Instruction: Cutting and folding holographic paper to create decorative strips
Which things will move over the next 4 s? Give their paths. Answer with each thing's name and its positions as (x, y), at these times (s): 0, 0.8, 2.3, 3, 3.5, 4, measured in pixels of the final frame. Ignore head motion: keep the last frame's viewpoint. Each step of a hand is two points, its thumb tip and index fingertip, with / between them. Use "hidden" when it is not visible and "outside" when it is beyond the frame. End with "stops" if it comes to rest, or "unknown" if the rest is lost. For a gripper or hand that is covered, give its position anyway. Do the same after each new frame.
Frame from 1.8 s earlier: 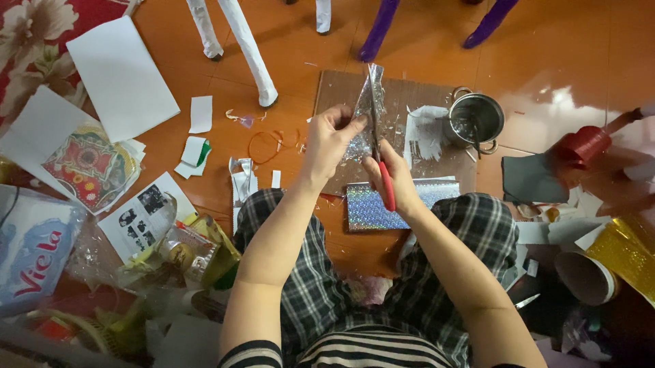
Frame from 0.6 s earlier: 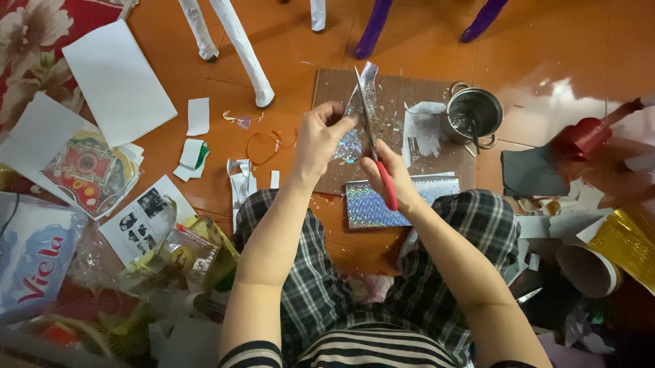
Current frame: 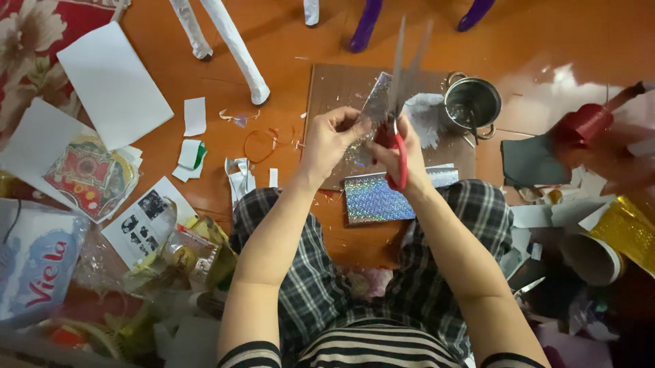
red-handled scissors: (395, 118) (404, 118) (393, 144) (376, 148) stops
fringed silver holographic paper strip: (372, 112) (384, 100) (345, 74) (357, 69) (353, 64) (361, 70)
left hand: (377, 120)/(370, 119) (371, 135)/(369, 139) (353, 106)/(347, 109) (360, 113)/(344, 80) (360, 112)/(351, 89) (356, 119)/(338, 78)
right hand: (361, 146)/(377, 122) (375, 134)/(389, 118) (375, 148)/(373, 143) (364, 158)/(364, 160) (362, 161)/(359, 157) (365, 163)/(358, 155)

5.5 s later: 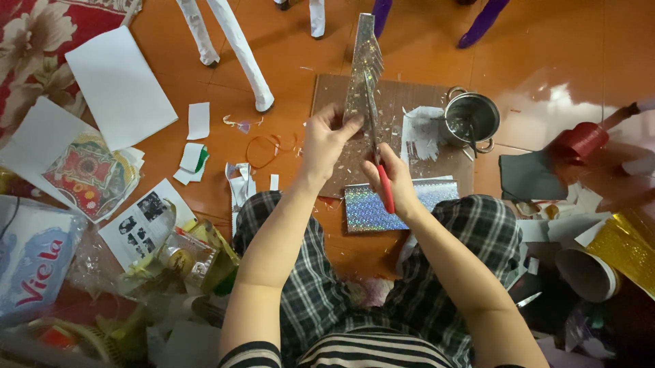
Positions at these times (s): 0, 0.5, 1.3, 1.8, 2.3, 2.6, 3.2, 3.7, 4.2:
left hand: (367, 117)/(358, 115) (367, 118)/(358, 118) (363, 114)/(356, 122) (371, 115)/(367, 125) (369, 117)/(362, 122) (366, 119)/(360, 124) (370, 123)/(363, 127) (356, 111)/(353, 121) (370, 115)/(366, 124)

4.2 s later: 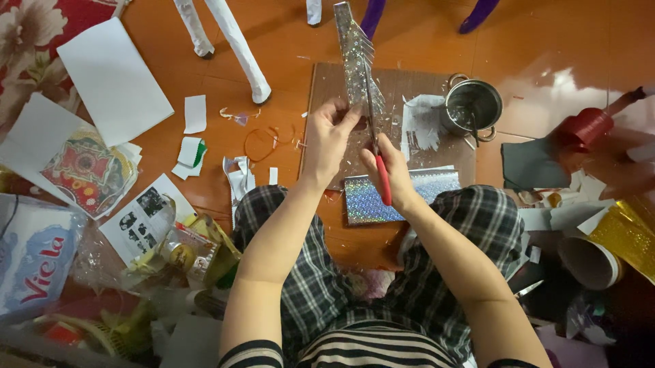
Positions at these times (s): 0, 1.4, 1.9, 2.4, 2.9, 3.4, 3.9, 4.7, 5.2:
fringed silver holographic paper strip: (358, 61) (355, 60) (363, 66) (361, 63) (367, 65) (358, 65) (369, 69) stops
left hand: (367, 105)/(364, 114) (356, 108)/(352, 112) (368, 110)/(365, 116) (360, 108)/(356, 115) (362, 114)/(359, 118) (361, 110)/(355, 115) (364, 113)/(362, 119) (362, 115)/(357, 116) (359, 117)/(357, 115)

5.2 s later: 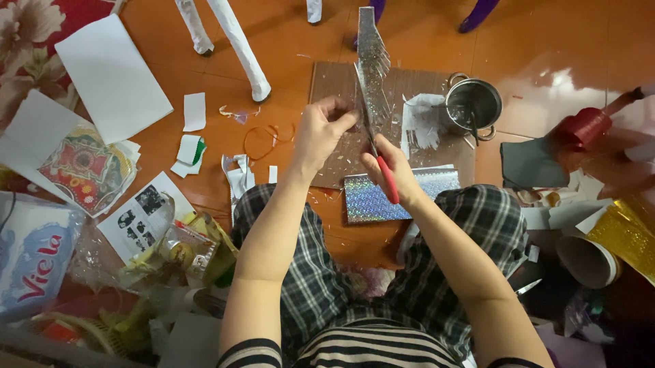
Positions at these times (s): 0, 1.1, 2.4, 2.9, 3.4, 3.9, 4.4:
red-handled scissors: (375, 145) (395, 134) (376, 143) stops
fringed silver holographic paper strip: (372, 66) (326, 79) (361, 90) (358, 99) (362, 104) (385, 108) (385, 106)
left hand: (360, 113)/(358, 112) (325, 81)/(322, 87) (367, 101)/(362, 105) (368, 109)/(361, 115) (328, 88)/(323, 91) (361, 101)/(354, 106) (362, 104)/(356, 108)
right hand: (361, 155)/(362, 158) (375, 148)/(381, 133) (361, 156)/(361, 151) (367, 161)/(367, 155) (368, 167)/(374, 161) (364, 158)/(364, 153) (364, 164)/(362, 155)

